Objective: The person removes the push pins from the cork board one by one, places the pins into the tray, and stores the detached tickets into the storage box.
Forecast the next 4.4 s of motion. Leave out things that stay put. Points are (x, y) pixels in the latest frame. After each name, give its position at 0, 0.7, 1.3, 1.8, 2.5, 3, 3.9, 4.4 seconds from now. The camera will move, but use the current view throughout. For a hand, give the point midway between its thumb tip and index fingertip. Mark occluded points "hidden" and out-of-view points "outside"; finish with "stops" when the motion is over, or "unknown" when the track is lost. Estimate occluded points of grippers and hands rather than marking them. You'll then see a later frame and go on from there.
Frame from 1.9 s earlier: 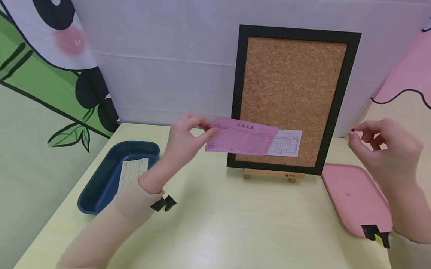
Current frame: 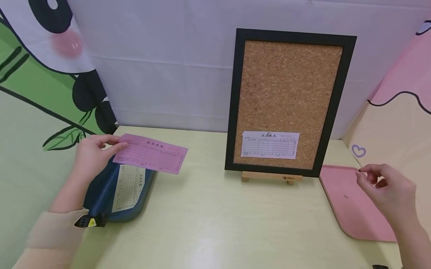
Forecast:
pink paper ticket: (150, 154) (131, 155) (117, 165) (117, 177) (123, 182) (125, 183) (125, 189) (125, 189)
small metal push pin: (358, 170) (360, 174) (359, 175) (356, 178) (348, 184) (346, 188) (342, 190) (341, 189)
left hand: (120, 142) (103, 140) (100, 145) (106, 154) (115, 160) (121, 163) (131, 161) (139, 149)
right hand: (354, 174) (355, 177) (354, 178) (351, 179) (341, 185) (340, 189) (334, 190) (336, 188)

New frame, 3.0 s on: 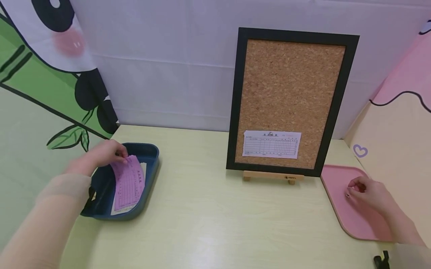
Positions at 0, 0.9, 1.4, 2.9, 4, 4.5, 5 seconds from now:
left hand: (123, 162) (133, 160) (141, 148) (179, 136) (223, 141) (237, 142) (241, 140)
right hand: (342, 188) (335, 190) (338, 187) (333, 157) (284, 142) (273, 137) (268, 134)

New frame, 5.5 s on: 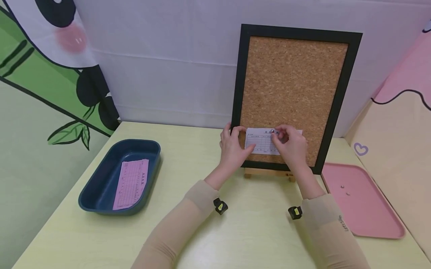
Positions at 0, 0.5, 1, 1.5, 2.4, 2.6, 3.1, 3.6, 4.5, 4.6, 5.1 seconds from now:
white paper ticket: (273, 142) (273, 142) (273, 142) (273, 141) (273, 141) (273, 141) (273, 142) (273, 142) (265, 139) (263, 139) (254, 139)
small metal push pin: (272, 131) (273, 131) (273, 130) (273, 131) (272, 131) (273, 132) (275, 132) (280, 133) (307, 136) (310, 138) (331, 142)
left hand: (244, 137) (246, 142) (244, 142) (244, 141) (244, 141) (244, 141) (244, 141) (244, 141) (236, 141) (235, 141) (228, 141)
right hand: (268, 132) (267, 132) (267, 132) (267, 132) (267, 132) (268, 132) (269, 131) (273, 133) (303, 137) (307, 138) (328, 143)

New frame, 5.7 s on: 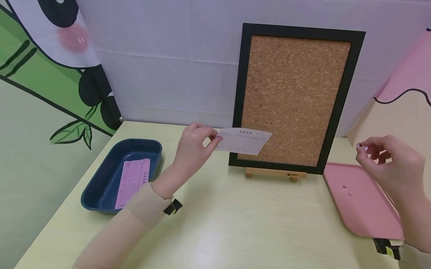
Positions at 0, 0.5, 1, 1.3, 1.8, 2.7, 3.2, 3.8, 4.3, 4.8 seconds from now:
white paper ticket: (242, 140) (219, 138) (192, 140) (172, 142) (143, 145) (125, 164) (129, 173) (133, 177) stops
small metal push pin: (360, 145) (368, 152) (369, 158) (365, 162) (365, 167) (356, 175) (354, 180) (351, 185) (345, 187) (344, 188)
left hand: (214, 139) (189, 131) (163, 129) (147, 129) (119, 128) (114, 140) (122, 151) (127, 157) (132, 158) (136, 150)
right hand: (355, 146) (363, 154) (363, 161) (360, 165) (359, 170) (351, 177) (347, 182) (344, 186) (339, 189) (338, 189)

